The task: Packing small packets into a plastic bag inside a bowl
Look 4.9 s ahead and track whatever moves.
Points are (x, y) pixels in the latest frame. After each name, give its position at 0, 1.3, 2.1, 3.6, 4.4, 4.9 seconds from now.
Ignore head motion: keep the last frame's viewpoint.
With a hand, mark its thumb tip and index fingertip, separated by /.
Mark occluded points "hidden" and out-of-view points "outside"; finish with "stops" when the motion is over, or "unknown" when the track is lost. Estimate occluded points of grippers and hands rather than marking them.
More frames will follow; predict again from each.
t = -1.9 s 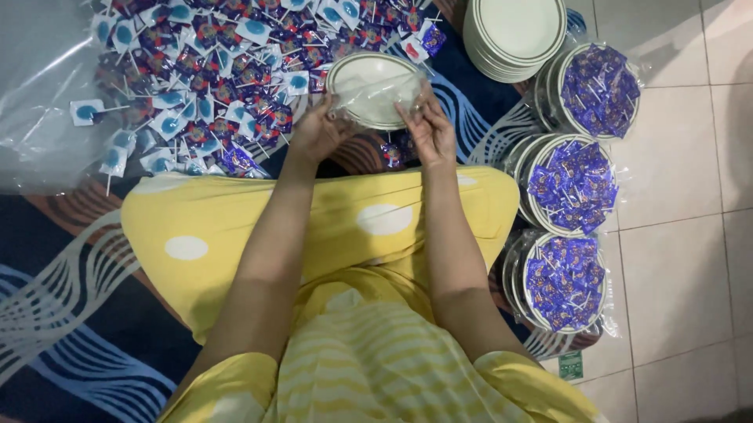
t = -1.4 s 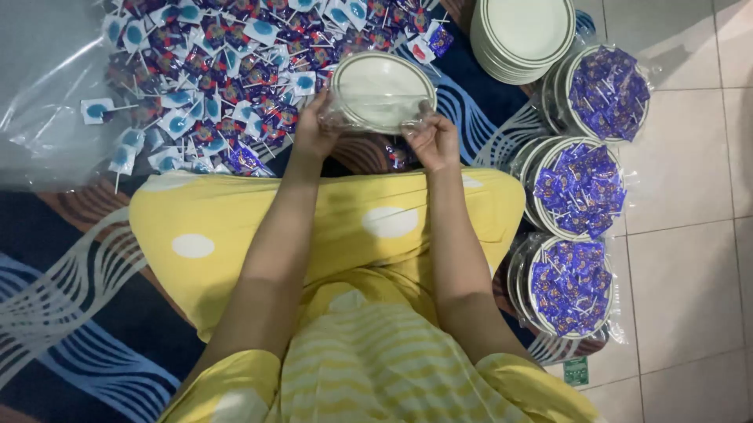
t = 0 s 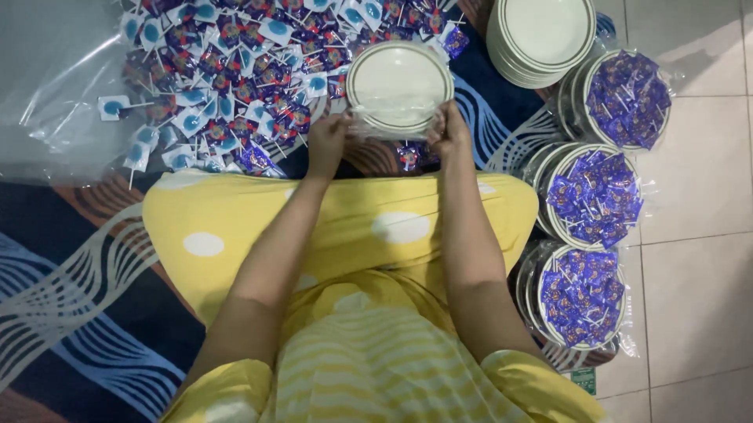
cream bowl with green rim stripes: (399, 87) (376, 84) (375, 87) (372, 82) (366, 93) (371, 99)
clear plastic bag: (398, 100) (378, 97) (377, 97) (373, 90) (368, 99) (371, 103)
left hand: (349, 120)/(351, 118) (343, 123)/(339, 114) (334, 103)/(334, 96) (349, 106)/(334, 92) (323, 116)/(323, 110) (323, 117)/(324, 116)
right hand: (441, 102)/(444, 115) (433, 105)/(432, 104) (425, 117)/(438, 106) (420, 109)/(428, 94) (421, 110)/(425, 114) (428, 113)/(430, 116)

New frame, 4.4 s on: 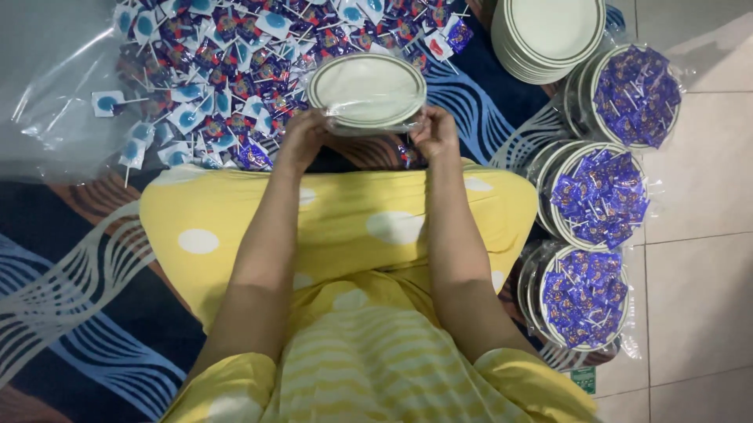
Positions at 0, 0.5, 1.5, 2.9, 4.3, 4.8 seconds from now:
cream bowl with green rim stripes: (367, 90) (373, 97) (365, 137) (320, 106) (327, 104) (327, 104)
clear plastic bag: (369, 96) (373, 101) (363, 130) (316, 88) (325, 95) (325, 95)
purple lollipop packet: hidden hidden hidden hidden (354, 153) (313, 99)
purple lollipop packet: hidden hidden hidden hidden (232, 110) (266, 132)
left hand: (323, 114)/(323, 108) (322, 115)/(324, 113) (335, 142)/(333, 142) (284, 107)/(276, 95) (230, 111)/(230, 101) (279, 135)/(277, 127)
right hand: (424, 107)/(428, 111) (430, 110)/(432, 113) (412, 131)/(416, 117) (362, 86)/(366, 73) (361, 150)/(353, 147) (349, 148)/(335, 141)

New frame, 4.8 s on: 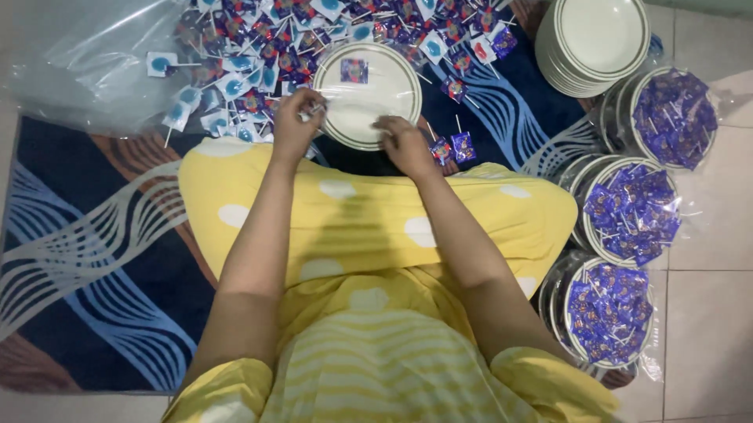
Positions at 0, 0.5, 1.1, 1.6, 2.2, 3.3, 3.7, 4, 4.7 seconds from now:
purple lollipop packet: (311, 110) (372, 145) (348, 102) (352, 102) (352, 102) (352, 102) (352, 102) (352, 102) hidden
purple lollipop packet: (440, 149) (440, 149) (440, 149) (463, 113) (372, 126) (385, 93) stops
purple lollipop packet: hidden hidden hidden hidden hidden (262, 97) (294, 85) (374, 132) (345, 104)
left hand: (323, 113)/(324, 105) (362, 147)/(373, 145) (375, 135)/(358, 111) (277, 99)/(274, 87) (309, 127)/(304, 110) (279, 107)/(273, 102) (295, 96)/(297, 87) (370, 148)/(373, 146) (377, 149)/(364, 115)
right hand: (387, 136)/(374, 127) (474, 100)/(464, 93) (458, 119)/(457, 116) (458, 119)/(464, 109) (375, 143)/(373, 132) (383, 140)/(380, 131) (385, 132)/(383, 132) (389, 136)/(385, 127) (444, 112)/(457, 86)

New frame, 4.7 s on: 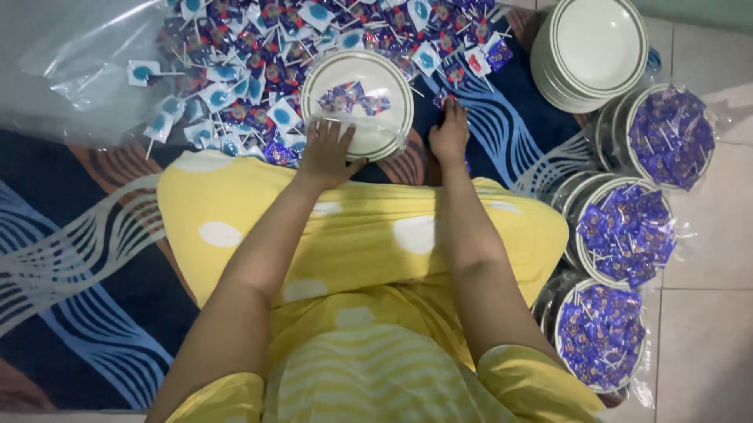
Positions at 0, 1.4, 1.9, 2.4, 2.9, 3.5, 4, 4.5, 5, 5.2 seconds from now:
purple lollipop packet: (445, 101) (357, 133) (360, 101) (366, 97) hidden hidden hidden hidden hidden hidden
purple lollipop packet: hidden hidden hidden (229, 70) (221, 91) (340, 131) (348, 129) (337, 117) hidden hidden
blue lollipop in purple and white packet: (426, 59) (426, 59) (426, 59) (426, 59) (426, 59) (426, 59) (426, 59) (429, 69) (435, 118) (427, 122)
left hand: (366, 164)/(353, 129) (240, 132)/(236, 108) (269, 103)/(247, 79) (239, 83)/(232, 88) (232, 101)/(224, 87) (340, 145)/(340, 140) (350, 156)/(351, 136) (349, 144)/(348, 127) (342, 136)/(339, 133) (293, 119)/(297, 110)
right hand: (436, 126)/(450, 100) (350, 162)/(353, 136) (345, 121)/(356, 101) (347, 123)/(367, 92) (380, 147)/(374, 138) (447, 125)/(442, 121) (433, 104)/(435, 89) (435, 93)/(432, 72) (437, 124)/(437, 117) (423, 127)/(422, 121)

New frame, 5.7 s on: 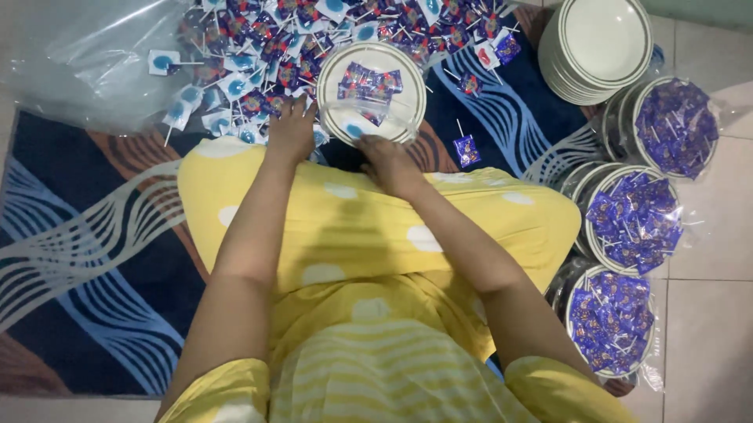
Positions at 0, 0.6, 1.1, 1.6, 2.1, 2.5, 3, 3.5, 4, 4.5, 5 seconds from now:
blue lollipop in purple and white packet: (354, 129) (362, 97) hidden hidden hidden hidden hidden hidden hidden hidden hidden
purple lollipop packet: hidden hidden hidden hidden hidden (278, 91) (346, 133) (368, 123) (358, 109) (350, 96) hidden
left hand: (304, 131)/(313, 107) (286, 104)/(285, 96) (288, 100)/(283, 82) (290, 107)/(287, 88) (289, 108)/(287, 90) (293, 109)/(287, 100) (346, 138)/(342, 126) (368, 125)/(361, 113) (380, 137)/(374, 120) (374, 131)/(359, 112) (294, 100)/(301, 103)
right hand: (365, 165)/(358, 143) (344, 120)/(351, 102) (369, 142)/(364, 119) (349, 132)/(352, 124) (348, 138)/(351, 121) (338, 109)/(350, 116) (404, 122)/(400, 120) (467, 82)/(451, 89) (463, 78)/(450, 85) (471, 99)/(481, 69) (456, 90)/(448, 71)

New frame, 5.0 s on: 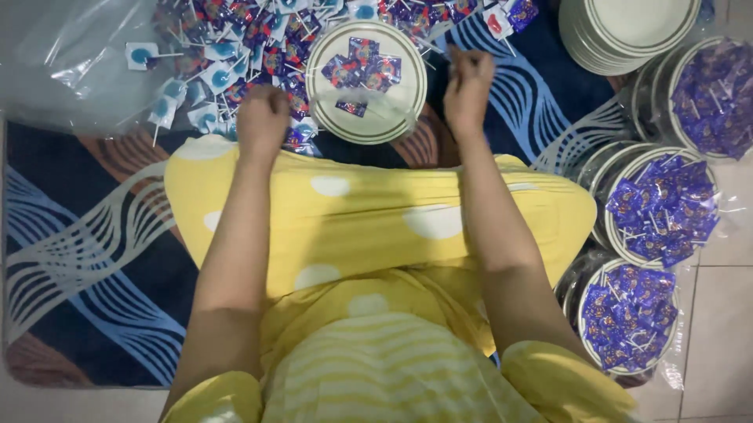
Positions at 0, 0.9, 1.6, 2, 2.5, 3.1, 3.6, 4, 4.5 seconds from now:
purple lollipop packet: (459, 65) (398, 101) hidden hidden hidden hidden hidden hidden hidden
purple lollipop packet: hidden (274, 83) (278, 86) (364, 107) (363, 107) (352, 102) (353, 109) stops
purple lollipop packet: hidden hidden hidden hidden hidden (442, 42) (429, 95) (381, 117) (384, 103)
left hand: (279, 97)/(288, 99) (296, 106)/(284, 90) (283, 94)/(283, 88) (360, 122)/(363, 123) (384, 134)/(376, 113) (361, 130)/(361, 114) (239, 97)/(245, 94) (266, 108)/(252, 77) (265, 104)/(255, 89)
right hand: (459, 75)/(449, 53) (378, 127)/(388, 101) (430, 97)/(424, 92) (475, 86)/(467, 85) (456, 71)/(450, 59) (443, 57)/(448, 36) (429, 101)/(427, 88) (385, 131)/(376, 123) (369, 130)/(374, 105)

